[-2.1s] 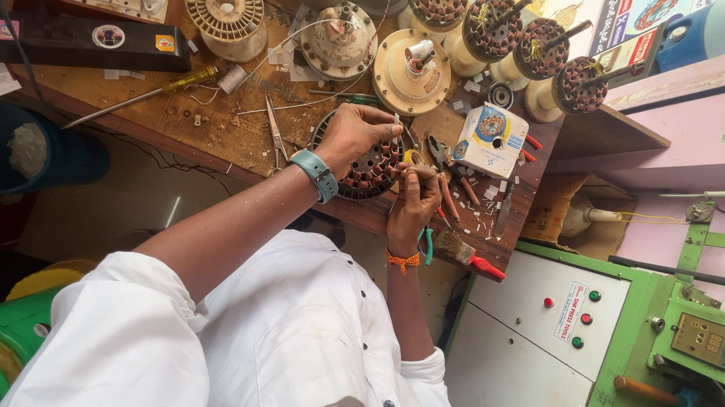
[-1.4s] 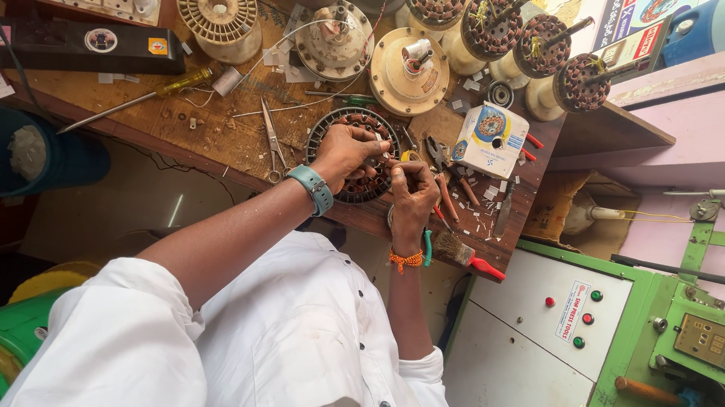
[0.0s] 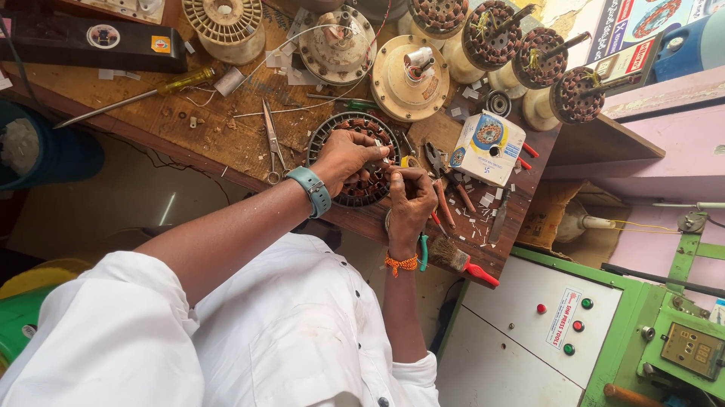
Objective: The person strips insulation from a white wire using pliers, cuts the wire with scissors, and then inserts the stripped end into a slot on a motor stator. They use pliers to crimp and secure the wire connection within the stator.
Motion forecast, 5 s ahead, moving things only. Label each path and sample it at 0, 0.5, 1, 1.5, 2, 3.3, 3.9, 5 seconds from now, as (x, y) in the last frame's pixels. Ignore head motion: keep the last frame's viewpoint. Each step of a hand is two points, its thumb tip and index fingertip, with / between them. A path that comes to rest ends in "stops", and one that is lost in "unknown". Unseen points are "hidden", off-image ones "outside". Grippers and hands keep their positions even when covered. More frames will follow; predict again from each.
short white wire sleeve: (379, 145) (383, 147) (382, 157) (383, 153) (383, 155) (402, 151) (422, 174) (326, 133)
left hand: (386, 149)/(381, 153) (389, 153)/(380, 153) (388, 164)/(386, 163) (387, 161)/(386, 159) (387, 163)/(387, 160) (397, 159)/(398, 150) (404, 174)/(409, 169) (332, 142)/(332, 142)
right hand: (395, 173)/(393, 173) (392, 171)/(393, 173) (391, 177)/(399, 172) (390, 178)/(397, 171) (385, 177)/(393, 169) (393, 180)/(397, 172) (399, 183)/(403, 183) (377, 189)/(376, 185)

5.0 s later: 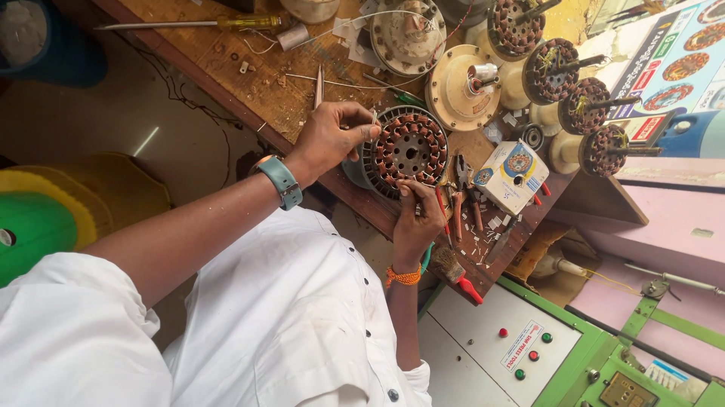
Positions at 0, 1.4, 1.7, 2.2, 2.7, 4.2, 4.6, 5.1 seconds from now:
short white wire sleeve: (375, 119) (387, 149) (391, 151) (391, 151) (391, 153) (399, 170) stops
left hand: (379, 129)/(377, 129) (388, 146)/(392, 147) (392, 151)/(395, 150) (391, 151)/(394, 150) (392, 154)/(397, 153) (402, 171)/(406, 168) stops
right hand: (404, 186)/(404, 182) (409, 173)/(407, 169) (409, 174)/(406, 169) (408, 175)/(405, 170) (406, 173)/(406, 170) (418, 177)/(414, 179) (414, 177)/(413, 169) (410, 179)/(413, 170)

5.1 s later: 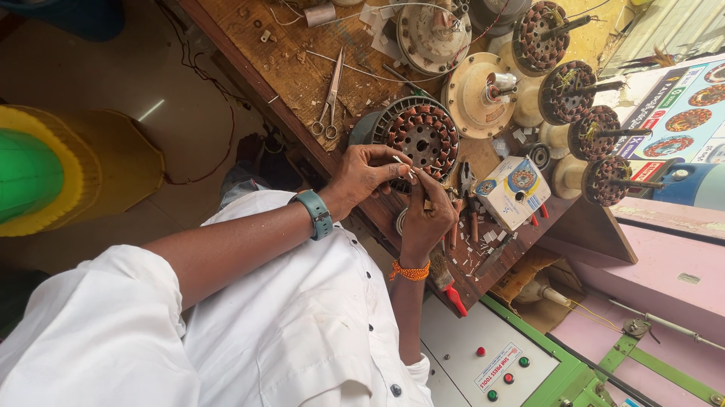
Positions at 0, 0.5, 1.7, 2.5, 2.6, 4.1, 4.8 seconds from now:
short white wire sleeve: (403, 165) (391, 157) (389, 171) (390, 168) (388, 169) (404, 171) (430, 173)
left hand: (407, 168)/(410, 165) (398, 165)/(402, 163) (396, 174)/(398, 169) (397, 175)/(398, 172) (396, 174)/(397, 172) (405, 176)/(404, 168) (428, 178)/(427, 167)

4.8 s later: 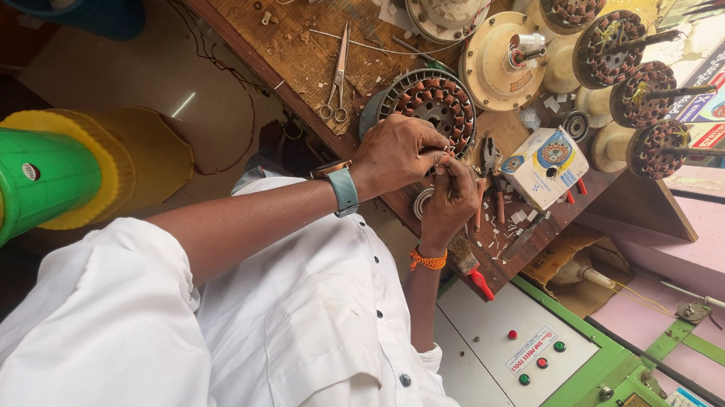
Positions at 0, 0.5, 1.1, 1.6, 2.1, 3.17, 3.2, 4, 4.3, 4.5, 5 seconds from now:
short white wire sleeve: (446, 153) (444, 154) (447, 152) hidden hidden (433, 159) (430, 157) (421, 129) (420, 132) stops
left hand: (445, 158)/(444, 145) (440, 157)/(440, 148) (444, 154)/(445, 143) (440, 158)/(442, 150) (455, 163)/(455, 155) (422, 159)/(422, 155) (423, 152)/(422, 150) (421, 125)/(425, 128) (421, 127)/(419, 134) stops
right hand: (438, 164)/(441, 159) (441, 170)/(443, 163) (445, 165)/(448, 160) (449, 178)/(455, 172) (447, 176)/(454, 169) (450, 152)/(451, 145) (452, 153)/(452, 147) (433, 153)/(429, 156) stops

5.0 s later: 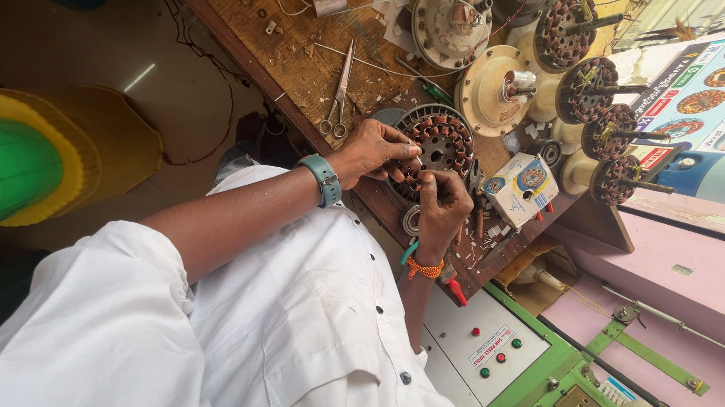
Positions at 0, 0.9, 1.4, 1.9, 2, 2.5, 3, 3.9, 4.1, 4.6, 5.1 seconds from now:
short white wire sleeve: (417, 155) (417, 155) (418, 160) (419, 163) (420, 164) (420, 165) (420, 170) (420, 178) hidden hidden hidden
left hand: (416, 150)/(413, 152) (416, 152)/(412, 155) (418, 156)/(417, 157) (417, 158)/(420, 156) (419, 161)/(423, 157) (420, 161)/(423, 157) (422, 168)/(425, 164) (419, 182)/(419, 177) (422, 177)/(425, 168) (445, 191)/(451, 184) (447, 180)/(450, 174)
right hand: (428, 174)/(423, 176) (428, 174)/(423, 175) (428, 175)/(431, 173) (429, 179)/(432, 171) (429, 177)/(430, 170) (426, 176)/(428, 172) (426, 182)/(428, 174) (420, 188)/(425, 176) (422, 180)/(425, 174) (441, 187)/(449, 184) (436, 181)/(442, 179)

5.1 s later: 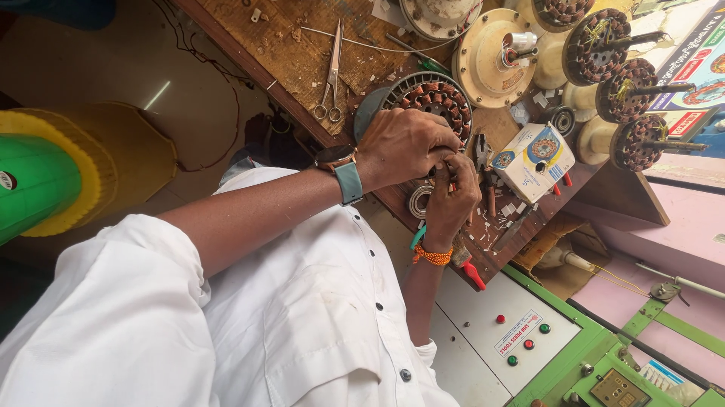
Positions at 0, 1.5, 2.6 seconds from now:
left hand: (449, 155)/(452, 149) (412, 128)/(409, 122) (358, 127)/(393, 126)
right hand: (440, 158)/(446, 156) (524, 372)/(474, 347) (464, 237)/(435, 217)

